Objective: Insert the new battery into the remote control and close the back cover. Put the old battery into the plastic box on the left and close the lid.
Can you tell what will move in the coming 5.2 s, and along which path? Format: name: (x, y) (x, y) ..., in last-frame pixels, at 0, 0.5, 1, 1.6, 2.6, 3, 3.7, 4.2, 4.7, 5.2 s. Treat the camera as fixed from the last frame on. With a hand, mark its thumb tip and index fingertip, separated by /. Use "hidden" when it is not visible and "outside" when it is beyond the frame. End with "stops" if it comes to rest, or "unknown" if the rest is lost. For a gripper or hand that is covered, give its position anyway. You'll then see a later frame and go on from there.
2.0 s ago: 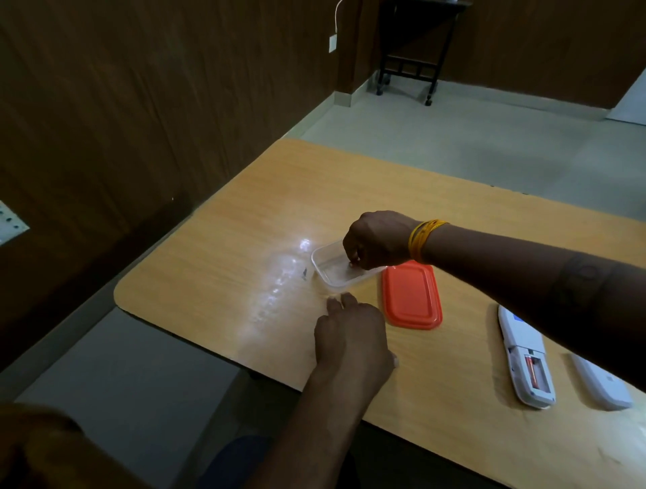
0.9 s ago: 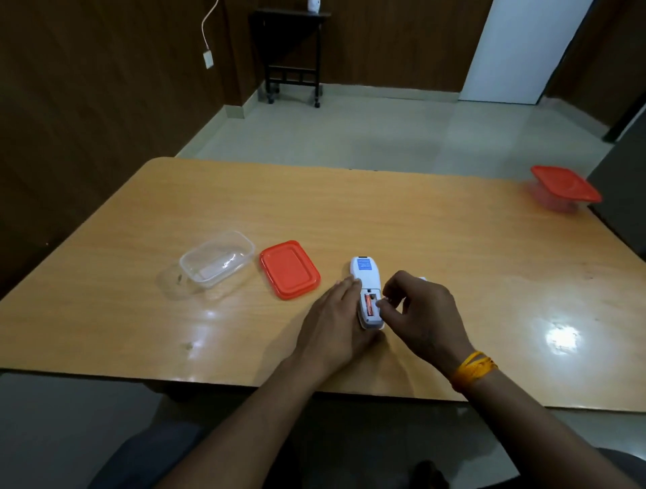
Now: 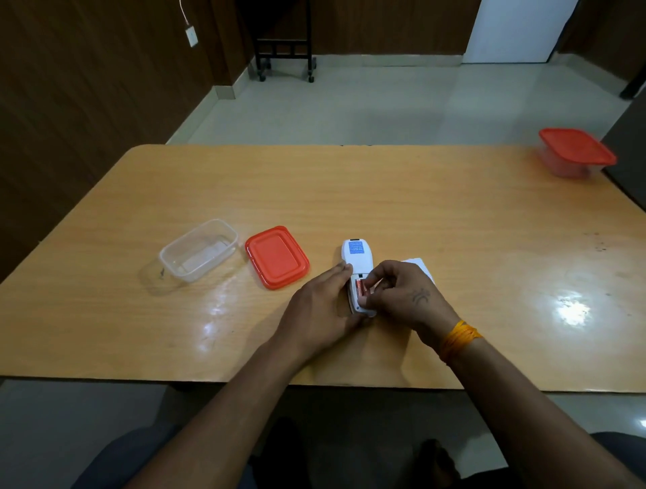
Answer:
white remote control: (359, 276) (359, 276) (359, 276) (360, 274) (362, 270) (372, 270) (378, 272) (369, 270) stops
white battery cover: (420, 269) (420, 269) (414, 275) (369, 292) (372, 287) hidden hidden hidden hidden hidden
red plastic lid: (277, 257) (277, 257) (277, 257) (277, 257) (277, 257) (277, 257) (277, 257) (280, 255) (287, 249) (218, 219)
left hand: (370, 311)/(349, 259) (370, 313)/(349, 258) (364, 315)/(347, 255) (350, 308)/(348, 259) (355, 307)/(345, 253) (379, 307)/(358, 258) (372, 307)/(353, 259) (282, 258)/(260, 250) (263, 235)/(263, 253) (168, 228)/(170, 233)
right hand: (360, 302)/(366, 289) (361, 292)/(378, 282) (408, 285)/(423, 267) (354, 301)/(367, 280) (362, 291)/(372, 273) (398, 281)/(381, 282) (391, 281)/(405, 270) (297, 256)/(309, 248) (290, 244)/(294, 244) (235, 207)/(239, 196)

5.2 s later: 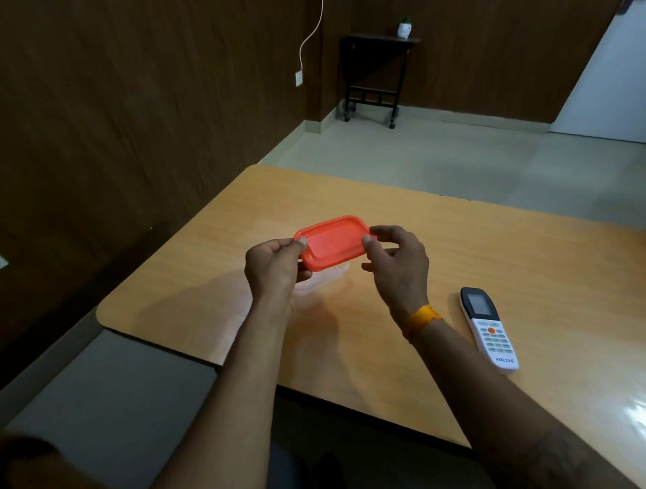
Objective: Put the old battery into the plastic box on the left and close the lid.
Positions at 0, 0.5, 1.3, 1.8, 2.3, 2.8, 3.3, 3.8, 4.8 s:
red plastic lid: (334, 243) (313, 260) (320, 274) (325, 283) (326, 282) (301, 279) (168, 280) (154, 281) (138, 272)
clear plastic box: (322, 275) (322, 275) (318, 288) (323, 295) (324, 294) (297, 293) (162, 295) (150, 296) (138, 290)
left hand: (303, 244)/(302, 248) (288, 255)/(283, 262) (294, 259)/(287, 279) (304, 243)/(305, 273) (302, 240)/(305, 276) (272, 266)/(271, 283) (128, 280)/(127, 279) (114, 273)/(113, 274) (396, 282)/(398, 290)
right hand: (367, 237)/(370, 228) (335, 243)/(337, 246) (340, 254)/(339, 252) (347, 243)/(338, 283) (343, 242)/(334, 284) (321, 255)/(324, 275) (173, 287)/(170, 295) (160, 285)/(150, 296) (454, 291)/(441, 296)

